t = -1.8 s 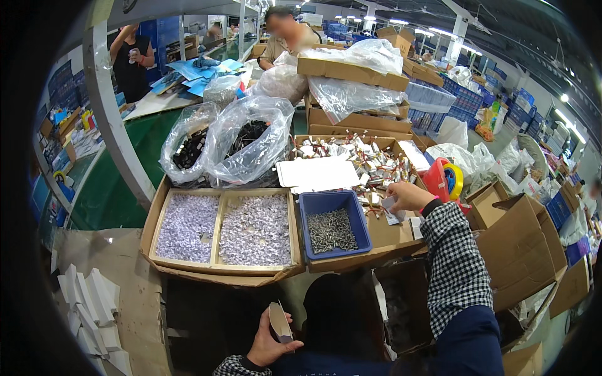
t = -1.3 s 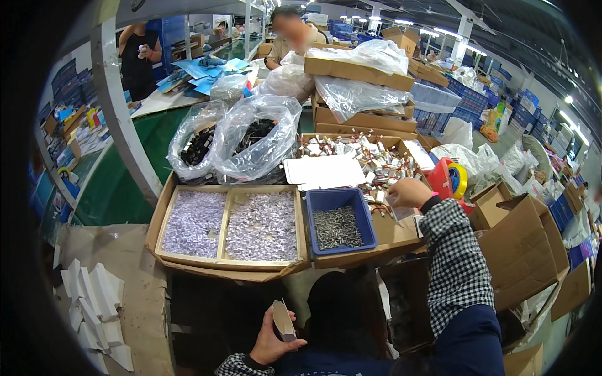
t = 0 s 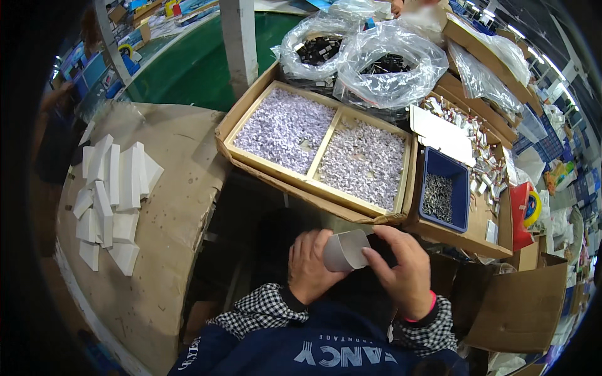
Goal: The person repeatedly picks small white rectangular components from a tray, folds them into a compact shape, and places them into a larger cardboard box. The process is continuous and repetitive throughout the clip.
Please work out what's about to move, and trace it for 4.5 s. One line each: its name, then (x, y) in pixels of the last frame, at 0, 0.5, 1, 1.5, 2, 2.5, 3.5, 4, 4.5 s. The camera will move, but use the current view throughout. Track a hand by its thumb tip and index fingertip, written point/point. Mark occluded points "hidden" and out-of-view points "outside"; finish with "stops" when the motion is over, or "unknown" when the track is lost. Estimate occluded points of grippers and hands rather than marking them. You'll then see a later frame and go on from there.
small white cardboard box: (344, 251) (334, 255) (318, 251) (318, 249) (318, 249) (314, 248) (328, 251) (335, 274) (324, 269)
left hand: (349, 266)/(331, 231) (343, 276)/(322, 236) (326, 272)/(304, 232) (327, 271)/(305, 230) (327, 270)/(302, 229) (325, 268)/(298, 226) (340, 270)/(309, 230) (354, 299)/(333, 247) (340, 293)/(320, 245)
right hand: (368, 250)/(380, 228) (408, 68)/(409, 69) (388, 67)/(394, 68) (384, 72)/(389, 73) (326, 57)/(331, 61) (322, 55)/(325, 58) (354, 251)/(342, 240) (347, 271)/(345, 248) (375, 168)/(371, 156)

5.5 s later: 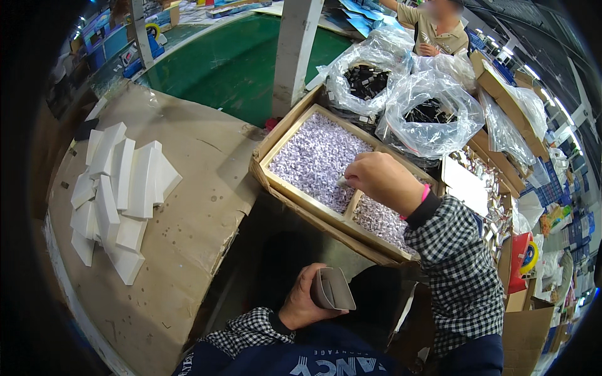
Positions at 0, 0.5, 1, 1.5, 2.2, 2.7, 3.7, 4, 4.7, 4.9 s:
small white cardboard box: (331, 290) (328, 284) (340, 297) (355, 306) (355, 301) (364, 293) (324, 313) (329, 314) (331, 325) (333, 325)
tiny white plastic pieces: (342, 181) (364, 250) hidden hidden hidden hidden hidden hidden hidden hidden
small metal screw: hidden hidden hidden hidden (459, 231) (385, 304) hidden hidden hidden hidden
left hand: (345, 313)/(325, 265) (339, 301)/(315, 259) (354, 318)/(338, 276) (364, 329)/(353, 286) (366, 322)/(352, 279) (371, 314)/(360, 273) (335, 329)/(316, 296) (332, 320)/(317, 293) (317, 312)/(326, 310) (323, 308)/(331, 312)
right hand: (351, 181)/(353, 177) (357, 252)/(357, 244) (381, 316)/(371, 301) (442, 245)/(444, 237) (461, 237)/(462, 234) (402, 310)/(399, 301) (341, 309)/(329, 303) (349, 293)/(337, 287) (349, 317)/(348, 314) (352, 312)/(349, 310)

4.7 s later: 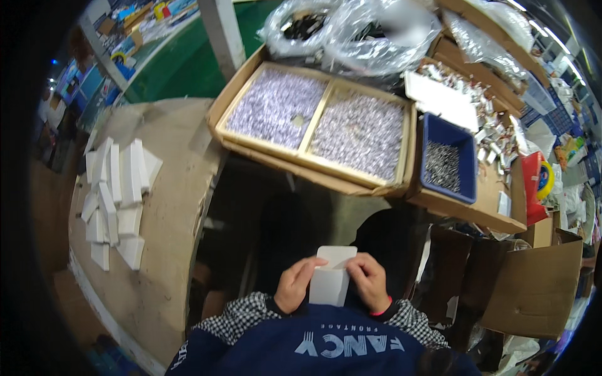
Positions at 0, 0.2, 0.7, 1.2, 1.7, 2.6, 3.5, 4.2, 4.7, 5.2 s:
small white cardboard box: (330, 278) (332, 278) (334, 280) (336, 284) (334, 286) (340, 277) (341, 286) (342, 290) stops
left hand: (311, 265)/(323, 263) (316, 261)/(327, 264) (323, 263)/(339, 255) (319, 266)/(351, 263) (323, 270)/(357, 270) (340, 259)/(347, 251) (339, 258)/(351, 252) (337, 261)/(355, 258) (340, 268)/(348, 266) (340, 291)/(343, 277)
right hand: (348, 267)/(347, 265) (350, 262)/(348, 260) (354, 265)/(347, 252) (350, 281)/(350, 269) (348, 286)/(349, 275) (364, 258)/(357, 244) (360, 269)/(354, 259) (364, 274)/(361, 267) (364, 277)/(360, 269) (352, 292)/(358, 278)

